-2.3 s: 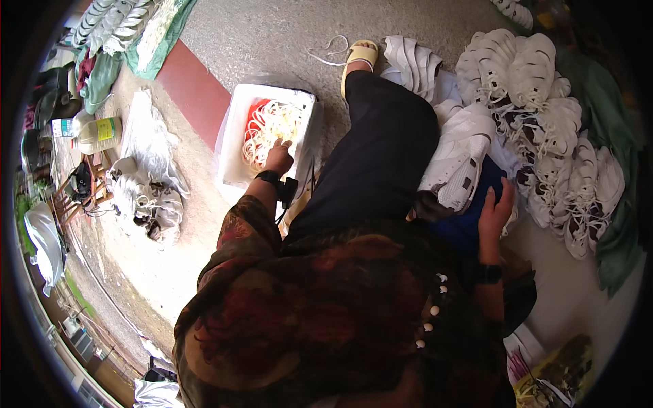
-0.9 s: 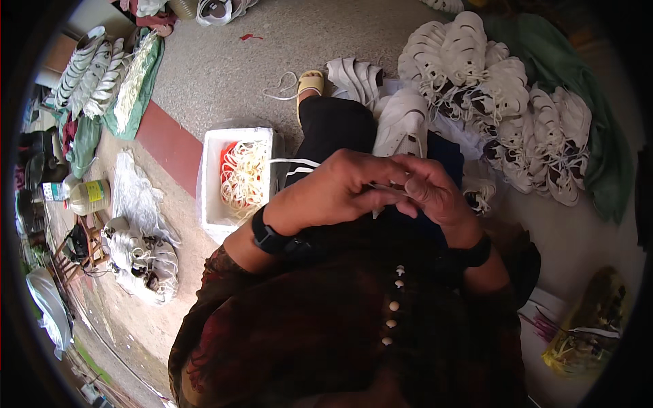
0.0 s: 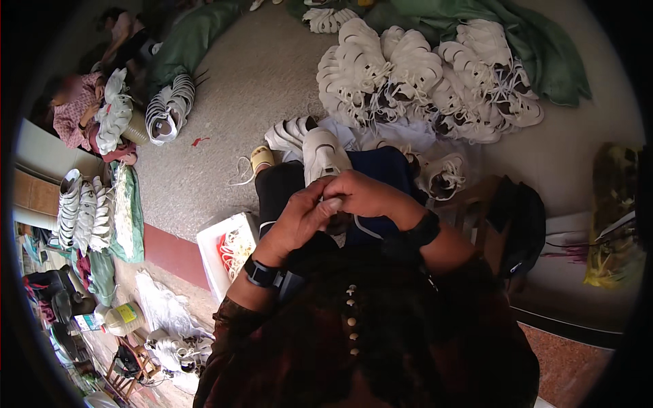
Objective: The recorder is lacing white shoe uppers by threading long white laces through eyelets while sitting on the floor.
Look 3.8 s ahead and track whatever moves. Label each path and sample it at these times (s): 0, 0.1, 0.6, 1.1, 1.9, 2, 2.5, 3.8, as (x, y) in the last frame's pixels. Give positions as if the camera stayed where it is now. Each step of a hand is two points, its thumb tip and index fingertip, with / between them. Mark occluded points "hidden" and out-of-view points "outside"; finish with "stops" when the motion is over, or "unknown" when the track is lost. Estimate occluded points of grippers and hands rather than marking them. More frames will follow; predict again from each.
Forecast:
white shoe upper: (325, 163) (325, 163) (325, 163) (329, 180) stops
white shoelace: (362, 226) (335, 201) (313, 202) (323, 171) (322, 169) (322, 168) (327, 167) (329, 167)
left hand: (318, 200)/(321, 189) (321, 205)/(324, 203) (297, 199)/(294, 186) (312, 178)/(315, 177) (315, 172)/(312, 172) (315, 171)/(312, 171) (317, 171)/(318, 169) (311, 178)/(309, 176)
right hand: (330, 206)/(333, 206) (344, 200)/(346, 201) (333, 199)/(337, 199) (333, 172)/(342, 167) (329, 167)/(332, 165) (329, 167)/(332, 166) (330, 168)/(339, 162) (348, 168)/(345, 165)

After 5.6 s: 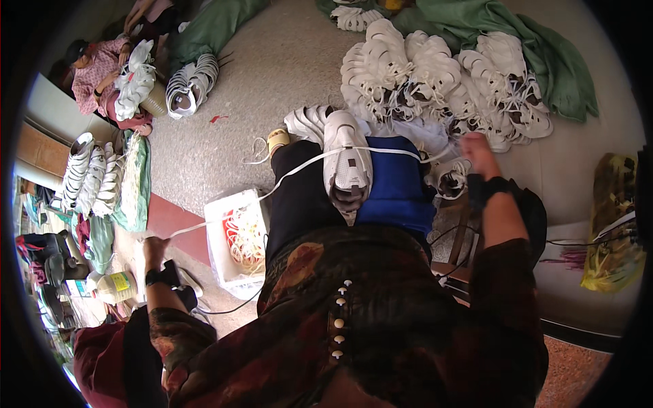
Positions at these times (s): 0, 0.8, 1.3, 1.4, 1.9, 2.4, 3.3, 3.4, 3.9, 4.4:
white shoe upper: (347, 160) (347, 160) (355, 147) (353, 138) (348, 140) (360, 136) (351, 153) stops
white shoelace: (342, 149) (349, 149) (311, 155) (311, 155) (326, 143) (318, 150) (321, 147) (323, 147) (324, 149) (340, 143)
left hand: (169, 238)/(163, 246) (337, 171)/(333, 174) (360, 161)/(356, 161) (362, 160)/(359, 159) (358, 155)/(353, 154) (370, 162)/(370, 158) (354, 158)/(359, 152) (354, 159)/(359, 154) (356, 162)/(357, 157) (353, 153)/(355, 149)
right hand: (463, 140)/(464, 142) (370, 144)/(374, 144) (371, 146)/(375, 149) (371, 149)/(372, 150) (371, 151)/(364, 145) (374, 151)/(373, 151) (368, 152)/(367, 151) (368, 151)/(367, 150) (367, 150)/(365, 150) (365, 145)/(366, 146)

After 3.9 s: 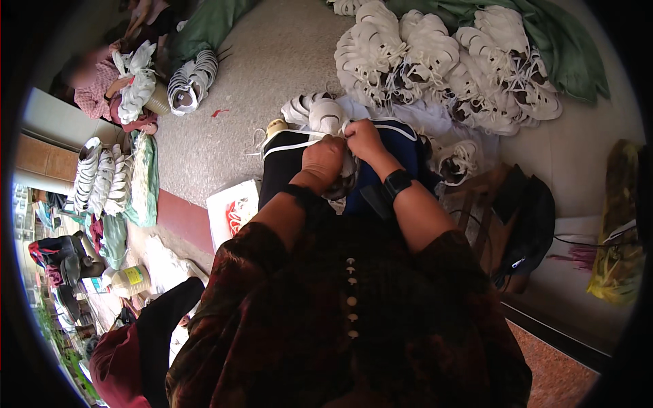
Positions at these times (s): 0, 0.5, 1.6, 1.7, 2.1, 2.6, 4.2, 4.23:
white shoelace: (304, 141) (320, 134) (314, 136) (314, 136) (312, 137) (303, 139) (373, 127) (374, 127)
left hand: (337, 151)/(338, 146) (333, 143)/(335, 138) (331, 155)/(335, 152) (331, 155)/(336, 151) (331, 149)/(335, 144) (339, 142)/(337, 142) (327, 135)/(323, 134) (326, 134)/(322, 135)

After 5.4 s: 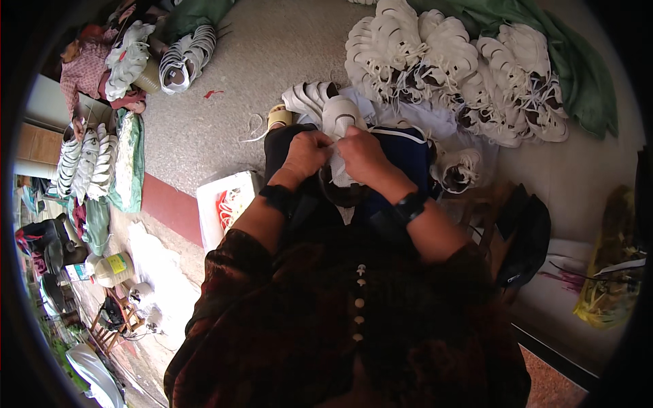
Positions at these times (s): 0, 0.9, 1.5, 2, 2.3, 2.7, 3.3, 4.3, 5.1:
white shoe upper: (341, 149) (348, 152) (348, 152) (347, 151) (351, 148) (354, 141) (350, 151) (348, 155) (348, 156)
white shoelace: (390, 133) (359, 153) (346, 147) (370, 141) (503, 180) (319, 358) (357, 161) (351, 145) (350, 145)
left hand: (328, 150)/(329, 145) (350, 171)/(351, 167) (346, 150)/(350, 146) (341, 170)/(344, 160) (341, 163)/(343, 153) (337, 126)/(330, 131) (335, 135)/(334, 135) (334, 141)/(332, 147) (338, 142)/(335, 145)
right hand: (349, 148)/(351, 148) (360, 144)/(355, 146) (345, 153)/(345, 166) (429, 81)/(417, 96) unknown

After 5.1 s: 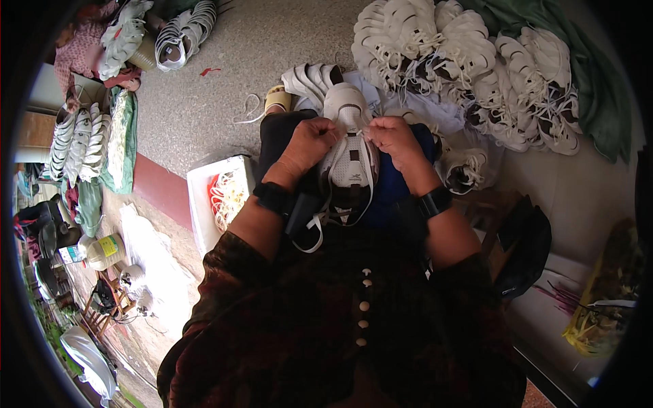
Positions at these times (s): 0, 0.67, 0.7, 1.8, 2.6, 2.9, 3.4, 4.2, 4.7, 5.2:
white shoe upper: (349, 150) (349, 150) (350, 149) (345, 150) (348, 151) (347, 131) (352, 150) (346, 146) (350, 143) (349, 142)
white shoelace: (352, 138) (351, 133) (351, 133) (325, 199) (361, 175) (409, 168) (358, 144) (337, 140) (352, 140) (350, 137)
left hand: (339, 134)/(336, 137) (338, 130)/(327, 132) (338, 130)/(328, 132) (303, 148)/(303, 148) (327, 161)/(331, 154) (363, 180)/(376, 176) (253, 156)/(255, 160) (304, 152)/(307, 140) (339, 147)/(339, 126) (336, 142)/(339, 132)
right hand: (368, 132)/(366, 133) (362, 130)/(375, 136) (361, 130)/(375, 136) (357, 171)/(346, 162) (382, 168)/(378, 165) (456, 172)/(429, 173) (509, 169)/(504, 179) (365, 144)/(365, 134) (368, 145)/(364, 130) (365, 140)/(366, 129)

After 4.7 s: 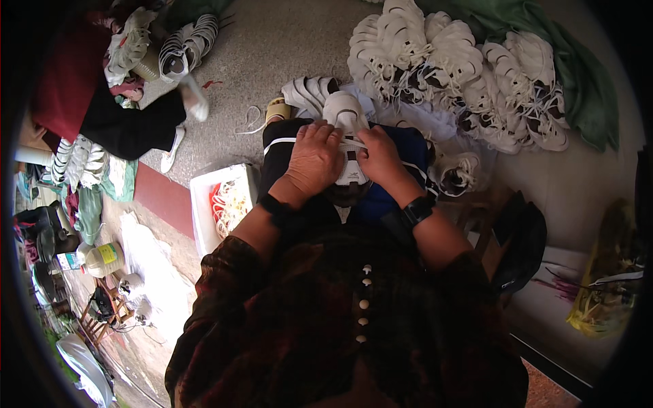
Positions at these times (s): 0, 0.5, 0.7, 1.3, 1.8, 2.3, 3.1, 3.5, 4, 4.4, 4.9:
white shoe upper: (348, 146) (347, 145) (346, 146) (347, 147) (348, 147) (345, 144) (345, 144) (345, 147) (343, 145) (344, 133) (341, 143)
white shoelace: (350, 143) (348, 141) (348, 142) (349, 138) (349, 136) (349, 136) (348, 140) (347, 137) (348, 136) (304, 135) (328, 142)
left hand: (337, 149)/(338, 130) (335, 145)/(337, 136) (336, 151)/(336, 146) (312, 139)/(315, 139) (329, 141)/(328, 140) (184, 174)/(184, 175) (250, 173)/(250, 176) (326, 147)/(322, 149) (334, 147)/(330, 151) (360, 144)/(356, 144) (317, 169)/(314, 167)
right hand: (364, 148)/(360, 135) (362, 143)/(363, 134) (363, 147)/(367, 141) (377, 143)/(374, 140) (375, 140)/(371, 135) (497, 137)/(496, 136) (422, 157)/(427, 161) (365, 136)/(375, 139) (362, 134)/(368, 137) (362, 146)/(363, 145) (352, 143)/(352, 142)

